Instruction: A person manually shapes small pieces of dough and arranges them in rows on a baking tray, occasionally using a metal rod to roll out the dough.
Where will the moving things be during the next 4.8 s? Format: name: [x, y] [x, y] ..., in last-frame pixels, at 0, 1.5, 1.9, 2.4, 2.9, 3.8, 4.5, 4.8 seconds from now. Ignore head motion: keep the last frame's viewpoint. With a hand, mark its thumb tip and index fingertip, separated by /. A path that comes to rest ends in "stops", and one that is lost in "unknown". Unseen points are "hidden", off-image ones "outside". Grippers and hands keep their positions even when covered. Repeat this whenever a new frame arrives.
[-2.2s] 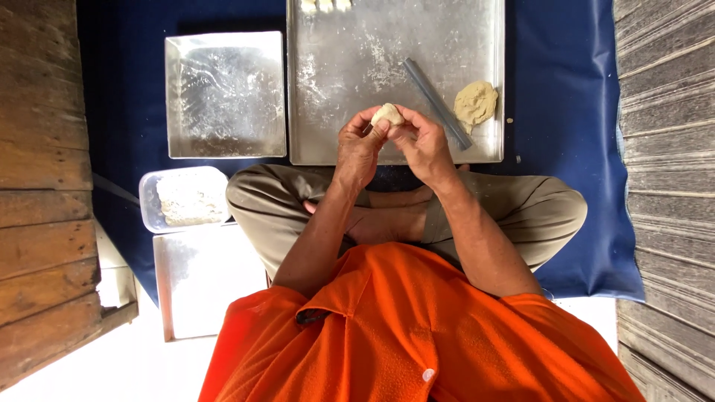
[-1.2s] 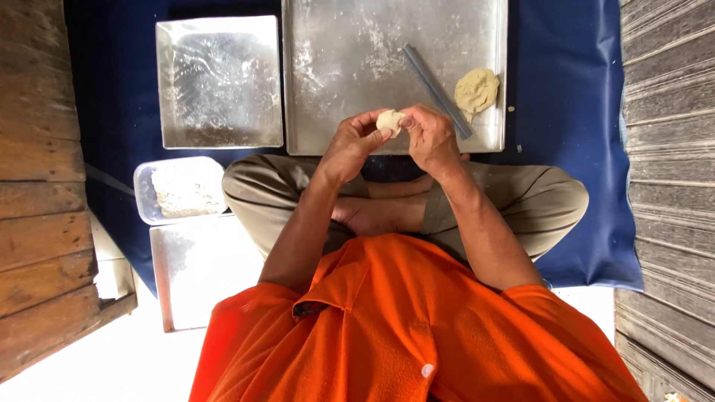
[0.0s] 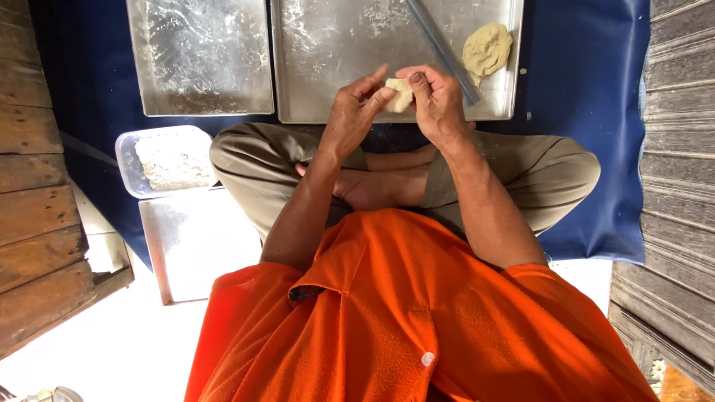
small piece of pale dough: [399, 94] [390, 86] [384, 93] [394, 90] [390, 91] [381, 106] [326, 40] [330, 39]
gray rolling rod: [442, 49] [442, 49] [442, 49] [442, 49] [442, 49] [442, 49] [428, 42] [440, 42]
left hand: [392, 95]/[387, 69] [383, 91]/[389, 88] [380, 93]/[385, 89] [389, 94]/[392, 85] [391, 100]/[389, 88] [384, 106]/[381, 96] [328, 74]/[336, 52] [337, 72]/[329, 39]
right hand: [410, 75]/[398, 78] [394, 98]/[397, 71] [393, 95]/[401, 71] [403, 98]/[410, 70] [399, 103]/[401, 84] [388, 115]/[398, 89] [434, 78]/[431, 71] [434, 66]/[439, 40]

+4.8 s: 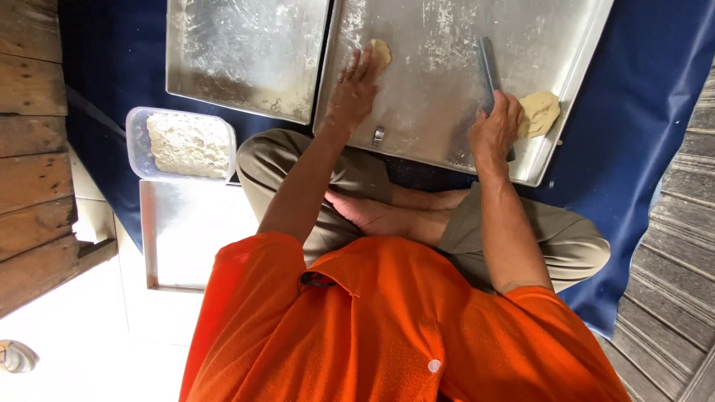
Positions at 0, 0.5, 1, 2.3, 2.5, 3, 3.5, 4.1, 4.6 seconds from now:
small piece of pale dough: [379, 54] [370, 49] [370, 49] [370, 49] [370, 49] [370, 49] [372, 43] [363, 59] [361, 44]
gray rolling rod: [496, 97] [425, 72] [410, 57] [400, 77] [401, 76] [412, 49] [422, 48] [443, 86] [399, 75]
left hand: [376, 87]/[377, 53] [348, 67]/[359, 33] [350, 77]/[355, 45] [348, 100]/[354, 68] [351, 100]/[357, 63] [353, 69]/[371, 24] [356, 71]/[367, 45] [357, 45]/[363, 37] [351, 99]/[355, 66]
right hand: [480, 114]/[493, 91] [432, 87]/[421, 62] [402, 63]/[403, 41] [383, 100]/[388, 69] [383, 95]/[388, 65] [396, 38]/[401, 12] [411, 58]/[416, 41] [439, 93]/[447, 82] [389, 83]/[387, 69]

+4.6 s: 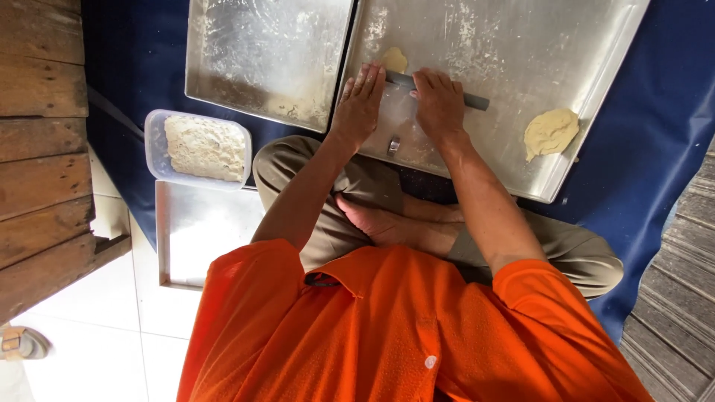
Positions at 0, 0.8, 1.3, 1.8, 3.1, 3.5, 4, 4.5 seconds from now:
gray rolling rod: [429, 88] [431, 58] [431, 66] [431, 63] [428, 75] [430, 54] [432, 61] [431, 93]
left hand: [373, 104]/[380, 70] [373, 56]/[392, 15] [370, 69]/[384, 30] [366, 98]/[372, 61] [360, 117]/[372, 72] [366, 61]/[375, 26] [366, 76]/[376, 38] [359, 117]/[366, 92]
right hand: [415, 92]/[416, 78] [424, 24]/outside [422, 47]/[438, 19] [421, 65]/[437, 34] [414, 93]/[428, 61] [419, 39]/[433, 9] [419, 50]/[433, 21] [443, 113]/[429, 89]

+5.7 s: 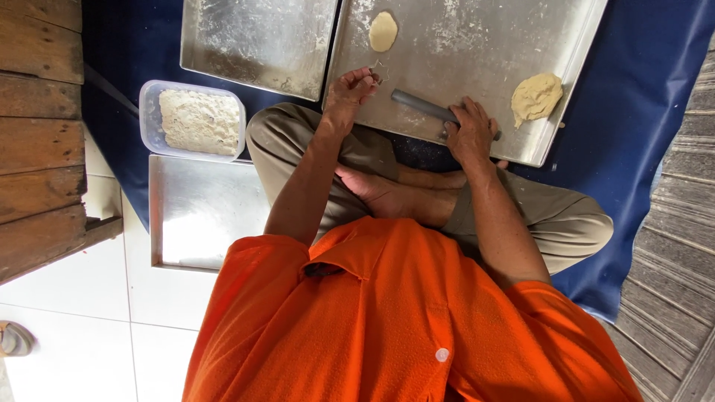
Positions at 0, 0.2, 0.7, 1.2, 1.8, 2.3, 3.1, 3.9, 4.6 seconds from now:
small piece of pale dough: [382, 31] [382, 31] [382, 31] [378, 29] [385, 59] [388, 33] [383, 23] [393, 40] [393, 40]
gray rolling rod: [446, 115] [445, 116] [446, 118] [446, 118] [446, 118] [446, 118] [444, 126] [423, 63] [421, 50]
small metal star cookie cutter: [373, 77] [374, 71] [387, 95] [383, 100] [379, 106] stops
left hand: [370, 80]/[371, 71] [374, 86]/[370, 78] [383, 99]/[389, 91] [384, 85]/[388, 81] [387, 78]/[391, 65] [381, 80]/[377, 65] [382, 49]/[376, 16] [372, 71]/[380, 36] [362, 66]/[377, 27]
right hand: [449, 127]/[451, 109] [448, 127]/[451, 110] [420, 67]/[419, 48] [391, 20]/[386, 13] [402, 56]/[402, 43] [400, 33]/[395, 26] [450, 132]/[450, 116] [426, 53]/[428, 34] [416, 38]/[425, 11]

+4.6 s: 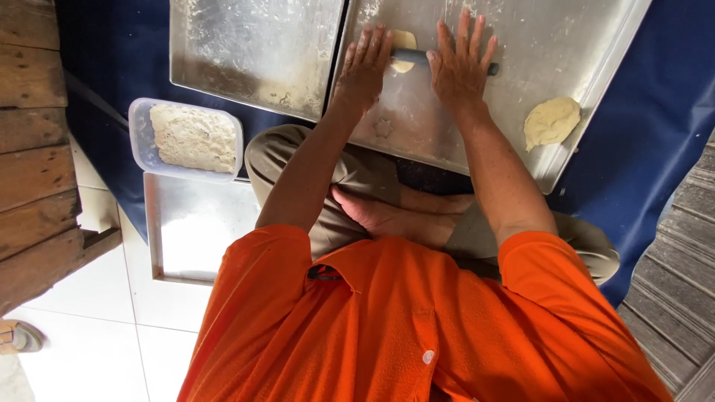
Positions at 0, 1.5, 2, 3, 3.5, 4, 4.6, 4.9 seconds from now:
gray rolling rod: [436, 59] [462, 138] [460, 136] [461, 127] stops
small metal star cookie cutter: [383, 127] [404, 53] [403, 53] [403, 50] [401, 51] [401, 57] stops
left hand: [368, 76]/[386, 35] [393, 42]/[396, 48] [391, 43]/[394, 51] [388, 43]/[387, 46] [390, 53]/[386, 53] [392, 57]/[382, 57] [388, 63]/[378, 56] [388, 67]/[378, 52]
right hand: [429, 52]/[442, 21] [468, 153]/[471, 133] [464, 151]/[468, 132] [420, 53]/[420, 53] [415, 52]/[412, 52] [412, 57]/[417, 59] [410, 56]/[422, 56] [410, 59]/[424, 55]

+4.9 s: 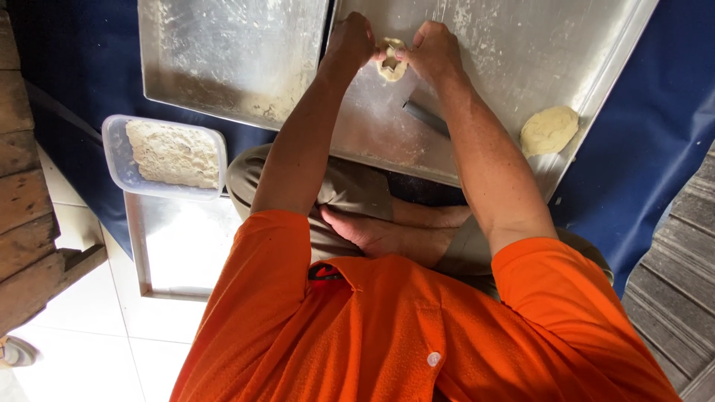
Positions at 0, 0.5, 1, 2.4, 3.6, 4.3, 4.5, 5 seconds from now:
small piece of pale dough: [391, 61] [391, 61] [391, 61] [383, 53] [377, 48] [372, 51] [375, 50] [372, 74]
left hand: [379, 59]/[367, 43] [381, 54]/[372, 45] [384, 48]/[382, 34] [377, 23]/[377, 27] [371, 19]/[373, 27] [375, 13]/[372, 27] [376, 14]/[370, 26] [370, 44]/[371, 44]
right hand: [401, 54]/[416, 50] [399, 61]/[418, 52] [396, 61]/[415, 51] [378, 56]/[392, 43] [379, 53]/[388, 36] [383, 58]/[377, 35] [388, 62]/[384, 37] [385, 82]/[385, 51]

